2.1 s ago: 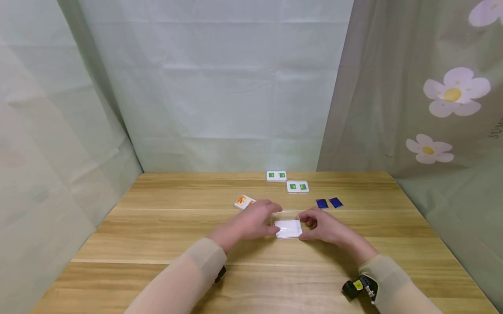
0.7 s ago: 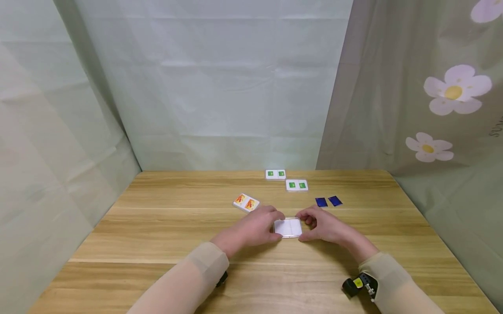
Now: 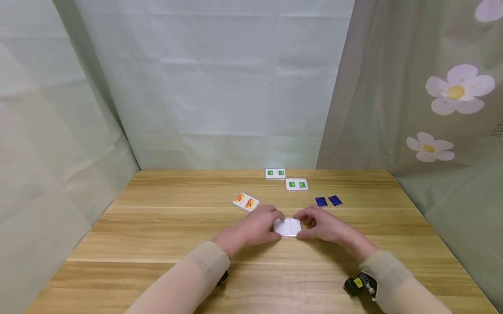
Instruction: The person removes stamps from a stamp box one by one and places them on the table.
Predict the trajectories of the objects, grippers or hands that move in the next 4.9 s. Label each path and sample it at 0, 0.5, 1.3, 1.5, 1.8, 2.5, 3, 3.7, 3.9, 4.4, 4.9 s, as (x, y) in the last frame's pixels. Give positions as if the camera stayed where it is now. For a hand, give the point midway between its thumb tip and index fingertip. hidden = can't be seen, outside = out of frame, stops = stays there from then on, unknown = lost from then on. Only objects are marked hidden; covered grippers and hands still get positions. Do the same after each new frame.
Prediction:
white stamp box: (288, 228) (288, 228) (286, 226) (285, 222) (281, 214) (267, 194) (253, 186) (247, 185) stops
clear plastic lid: (288, 227) (287, 226) (286, 225) (285, 221) (281, 213) (267, 193) (253, 185) (247, 184) stops
left hand: (274, 229) (272, 232) (274, 247) (272, 242) (270, 233) (258, 208) (246, 194) (239, 193) (235, 194) (230, 201) (228, 205)
right hand: (287, 228) (287, 226) (288, 245) (286, 241) (281, 231) (264, 208) (248, 200) (241, 198) (241, 201) (241, 211) (241, 216)

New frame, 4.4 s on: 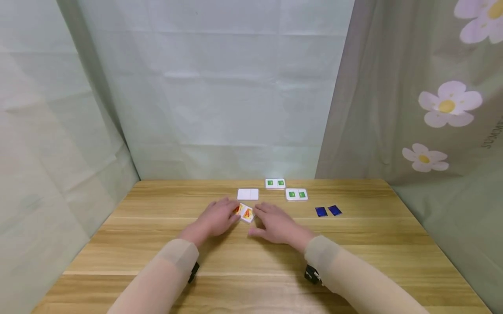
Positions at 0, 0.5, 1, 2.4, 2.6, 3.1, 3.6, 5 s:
white stamp box: (244, 213) (244, 213) (249, 219) (266, 235) (267, 235) (266, 234) (267, 235) (270, 237)
clear plastic lid: (244, 212) (244, 212) (249, 218) (266, 233) stops
orange and yellow stamp: (248, 214) (249, 213) (254, 220) (272, 233) stops
orange and yellow stamp: (239, 210) (239, 209) (242, 217) (258, 233) stops
left hand: (231, 210) (229, 215) (233, 226) (252, 239) (253, 237) stops
right hand: (242, 221) (242, 226) (248, 231) (268, 238) (268, 236) stops

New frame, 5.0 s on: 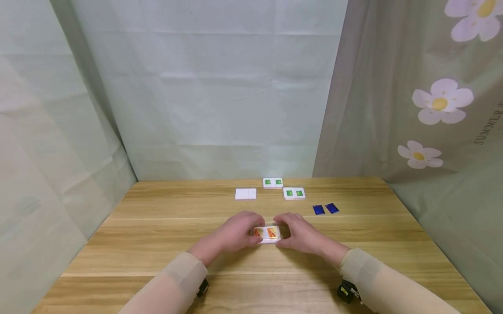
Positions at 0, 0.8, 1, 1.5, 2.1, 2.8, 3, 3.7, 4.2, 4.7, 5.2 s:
clear plastic lid: (266, 232) (247, 221) (244, 220) (234, 221) (231, 224) hidden hidden (225, 222) stops
left hand: (254, 234) (236, 225) (233, 222) (223, 222) (220, 225) (242, 229) (247, 232) (251, 237) stops

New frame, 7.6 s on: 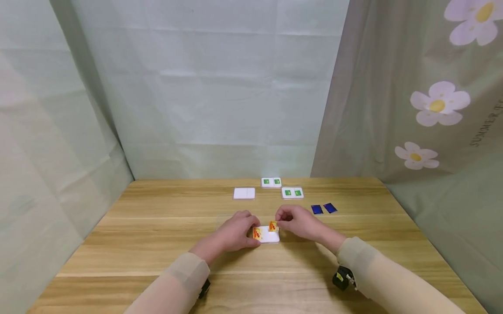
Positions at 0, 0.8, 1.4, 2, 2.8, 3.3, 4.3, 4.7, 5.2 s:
orange and yellow stamp: (273, 226) (301, 223) (320, 226) stops
right hand: (269, 224) (295, 218) (314, 220) (316, 221) (315, 221) (301, 217) (263, 227) (256, 228) (253, 230)

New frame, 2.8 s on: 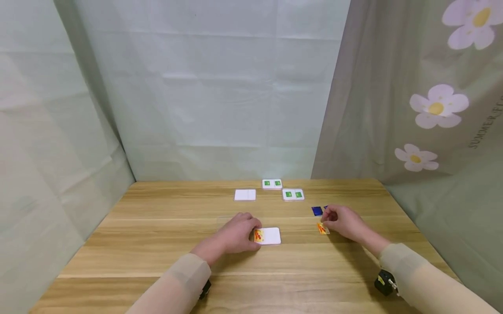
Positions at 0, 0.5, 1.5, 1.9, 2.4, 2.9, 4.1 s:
right hand: (315, 222) (302, 218) (265, 228) (257, 229) (254, 231) (254, 233) (259, 229)

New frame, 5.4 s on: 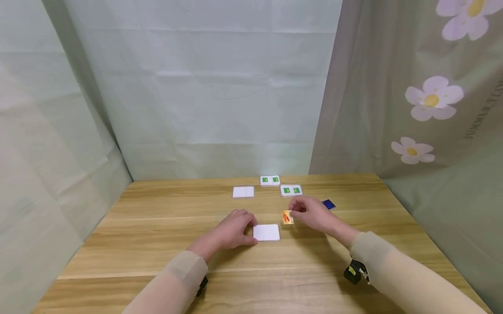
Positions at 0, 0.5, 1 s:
orange and yellow stamp: (288, 217) (308, 214) (327, 213)
right hand: (281, 214) (302, 210) (320, 210)

